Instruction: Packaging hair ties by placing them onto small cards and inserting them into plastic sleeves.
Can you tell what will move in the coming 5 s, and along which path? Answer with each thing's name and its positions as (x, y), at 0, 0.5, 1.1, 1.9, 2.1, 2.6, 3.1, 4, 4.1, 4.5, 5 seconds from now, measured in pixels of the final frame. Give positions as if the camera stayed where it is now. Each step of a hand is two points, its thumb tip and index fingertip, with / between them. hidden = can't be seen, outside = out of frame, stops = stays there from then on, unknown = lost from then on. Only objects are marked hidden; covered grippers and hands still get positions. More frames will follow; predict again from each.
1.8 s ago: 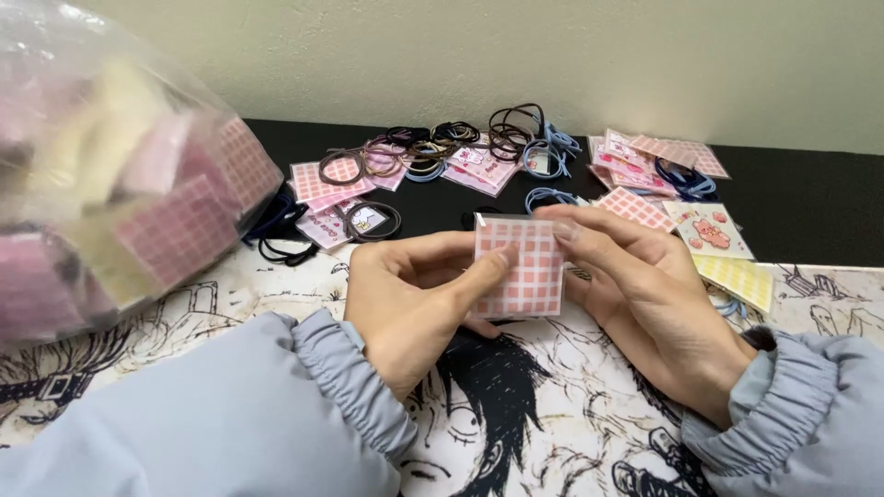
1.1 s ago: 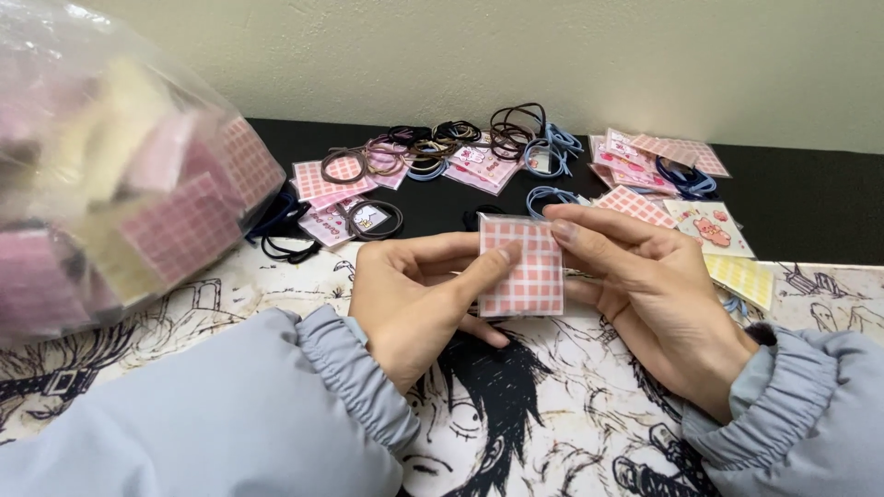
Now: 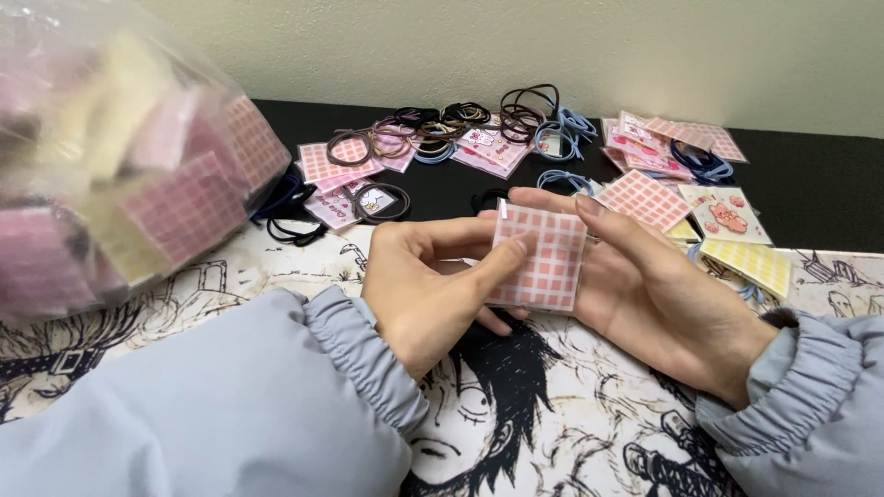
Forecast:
pink checkered packet: (537, 258) (541, 260) (537, 258) (541, 265) (529, 254) (518, 272) (507, 265) (505, 242) (505, 241) (500, 238) (565, 234)
left hand: (531, 244)/(530, 231) (537, 247)/(538, 232) (533, 243)/(536, 234) (550, 251)/(549, 240) (522, 227)/(531, 229) (541, 249)/(534, 236) (542, 245)/(537, 238) (491, 198)/(502, 206) (489, 199)/(501, 207) (473, 199)/(488, 208) (492, 172)/(483, 156)
right hand: (579, 203)/(512, 199) (568, 221)/(524, 214) (566, 223)/(526, 223) (570, 234)/(551, 219) (573, 225)/(544, 215) (562, 240)/(544, 227) (563, 235)/(545, 228) (564, 228)/(544, 226) (565, 226)/(548, 225) (586, 216)/(566, 192) (546, 189)/(523, 184)

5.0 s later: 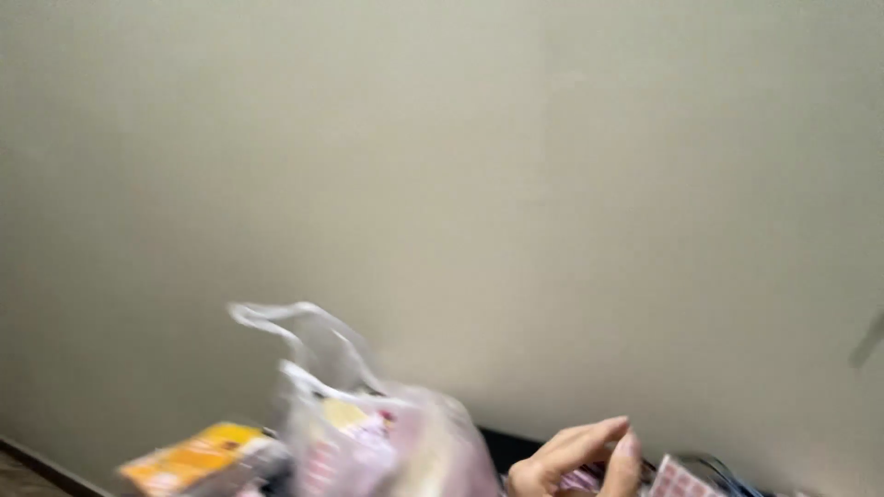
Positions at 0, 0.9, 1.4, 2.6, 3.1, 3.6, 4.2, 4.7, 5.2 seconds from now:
pink checkered packet: hidden hidden (560, 496) outside outside outside (647, 490) stops
gray-brown hair tie: hidden hidden outside (704, 439) (722, 495) outside outside outside outside
small white cartoon card: hidden hidden hidden (704, 457) (709, 484) hidden hidden hidden hidden
right hand: (661, 431)/(636, 418) (469, 372)/(460, 354) outside (703, 496)/(687, 426) (708, 472)/(720, 452) outside/(669, 452) outside/(667, 455) outside/(657, 470) outside/(653, 461)

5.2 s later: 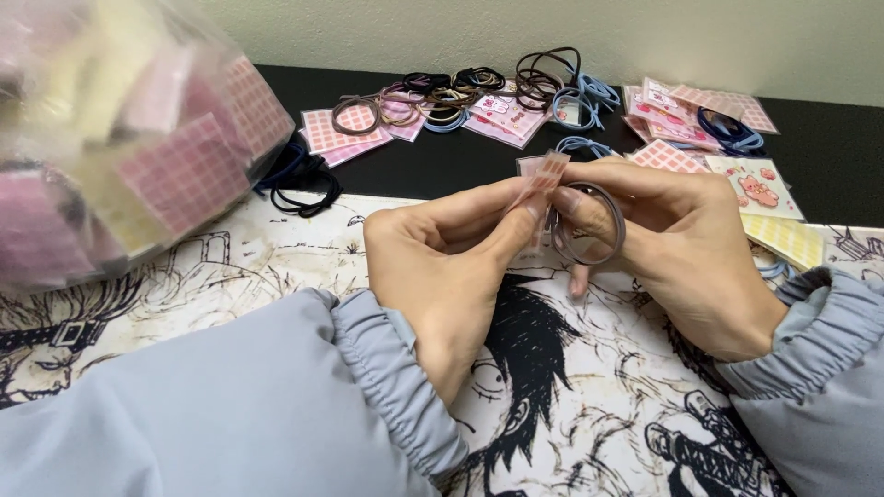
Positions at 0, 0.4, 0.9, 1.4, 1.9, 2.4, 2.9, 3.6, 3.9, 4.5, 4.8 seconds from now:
pink checkered packet: (536, 197) (539, 202) (528, 187) (553, 222) (493, 204) (495, 228) (489, 228) (495, 226) (497, 221) (499, 221) (483, 218)
gray-brown hair tie: (587, 224) (597, 221) (616, 207) (609, 218) (606, 220) (606, 217) (613, 238) (589, 232) (587, 230) (584, 231) (569, 217)
left hand: (545, 197)/(540, 172) (539, 201)/(535, 177) (533, 194)/(517, 164) (590, 219)/(570, 171) (518, 202)/(530, 180) (543, 204)/(534, 177) (542, 207)/(525, 181) (552, 207)/(540, 184) (556, 213)/(544, 185) (559, 214)/(544, 188) (543, 200)/(525, 184)
right hand: (578, 213)/(549, 175) (568, 200)/(559, 177) (584, 182)/(573, 169) (579, 197)/(569, 170) (572, 198)/(564, 172) (572, 193)/(563, 168) (573, 205)/(576, 170) (559, 212)/(565, 183) (558, 207)/(562, 186) (560, 206)/(561, 181) (575, 197)/(550, 168)

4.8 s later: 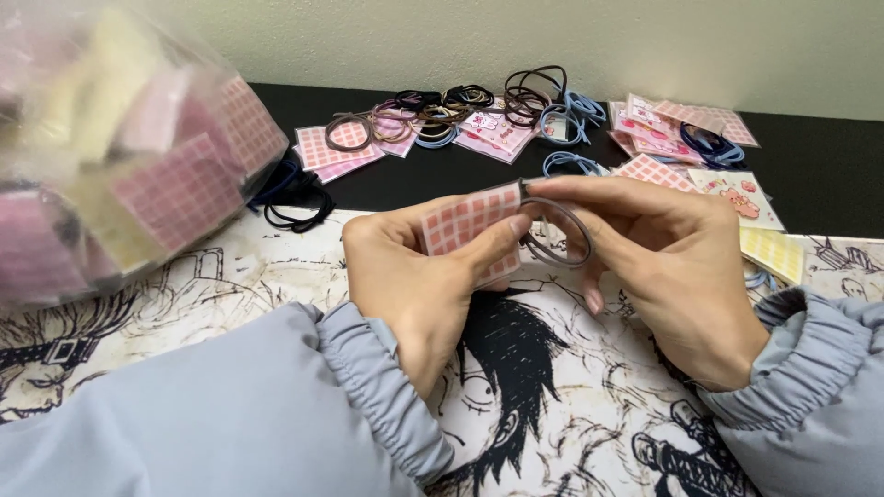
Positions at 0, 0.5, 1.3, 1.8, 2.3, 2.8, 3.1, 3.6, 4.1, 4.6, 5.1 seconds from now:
pink checkered packet: (472, 233) (477, 232) (487, 229) (506, 234) (515, 235) (513, 232) (519, 235) (552, 212) (553, 214) (552, 215) (515, 200)
gray-brown hair tie: (555, 232) (556, 226) (558, 222) (593, 218) (596, 228) hidden hidden hidden hidden hidden hidden
left hand: (530, 215)/(513, 200) (539, 220)/(523, 198) (553, 230)/(532, 198) (556, 240)/(554, 196) (558, 234)/(551, 200) (555, 232)/(550, 191) (573, 240)/(561, 192) (539, 221)/(524, 181) (540, 217)/(524, 185) (535, 213)/(518, 179) (508, 196)/(486, 164)
right hand: (561, 213)/(537, 184) (578, 252)/(526, 218) (565, 208)/(518, 216) (551, 227)/(540, 208) (573, 205)/(548, 211) (563, 217)/(543, 227) (547, 241)/(519, 224) (564, 212)/(536, 188) (556, 225)/(519, 209) (546, 234)/(517, 203) (559, 221)/(549, 163)

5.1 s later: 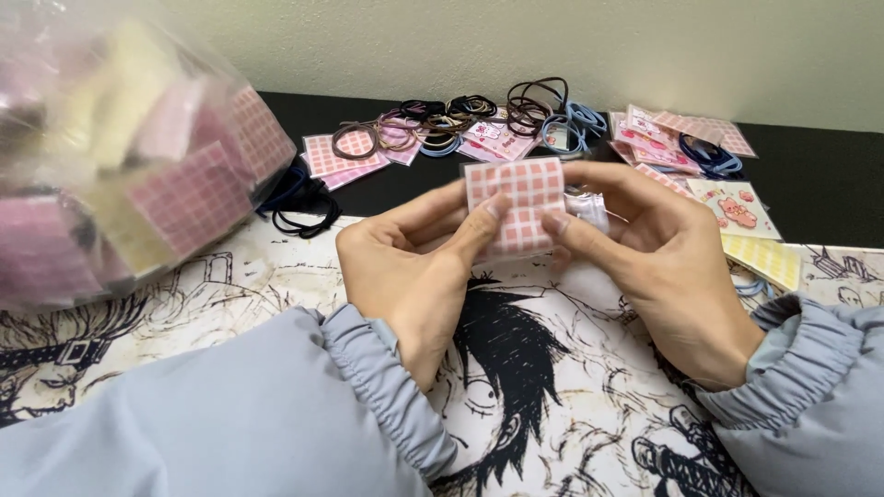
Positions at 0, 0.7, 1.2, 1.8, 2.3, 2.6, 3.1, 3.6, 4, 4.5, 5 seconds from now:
pink checkered packet: (515, 207) (517, 242) (519, 241) (530, 234) (541, 250) (543, 258) (541, 267) (511, 231) (507, 235) (524, 218) (516, 218)
left hand: (509, 203)/(487, 172) (521, 201)/(530, 208) (513, 202)/(524, 207) (514, 199)/(523, 210) (536, 247)/(543, 223) (540, 259)/(545, 238) (542, 264)/(550, 250) (523, 215)/(519, 185) (526, 217)/(520, 213) (490, 187)/(492, 187) (483, 186)/(482, 177)
right hand: (558, 228)/(549, 172) (566, 217)/(544, 194) (575, 210)/(550, 195) (583, 200)/(555, 178) (599, 177)/(557, 194) (571, 220)/(539, 207) (552, 244)/(528, 219) (569, 225)/(550, 208) (565, 223)/(543, 216) (574, 208)/(556, 206) (594, 197)/(568, 188)

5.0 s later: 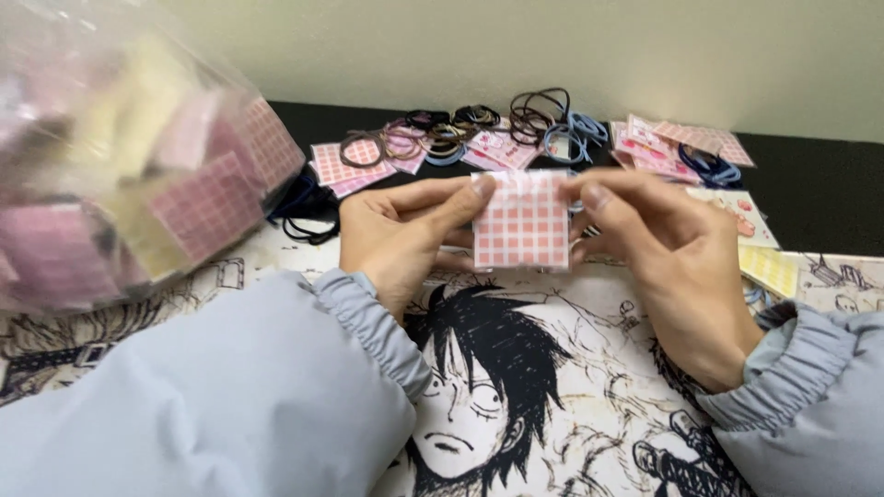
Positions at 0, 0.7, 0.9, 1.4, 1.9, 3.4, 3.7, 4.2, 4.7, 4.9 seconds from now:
pink checkered packet: (521, 221) (517, 296) (516, 316) hidden hidden hidden hidden hidden hidden hidden
pink checkered packet: (349, 162) (349, 162) (349, 162) (349, 162) (349, 162) (545, 252) (501, 210) (562, 190) (570, 239) (543, 241)
brown hair tie: (362, 149) (362, 149) (362, 149) (362, 149) (362, 149) (624, 182) (631, 200) (686, 177) (661, 213) (620, 233)
left hand: (489, 190)/(488, 182) (586, 332)/(602, 324) (416, 200)/(492, 193) outside/(203, 57) outside (523, 244)/(517, 217) (480, 207)/(459, 186) (519, 204)/(511, 189) (581, 237)/(565, 224) (557, 248)/(546, 208)

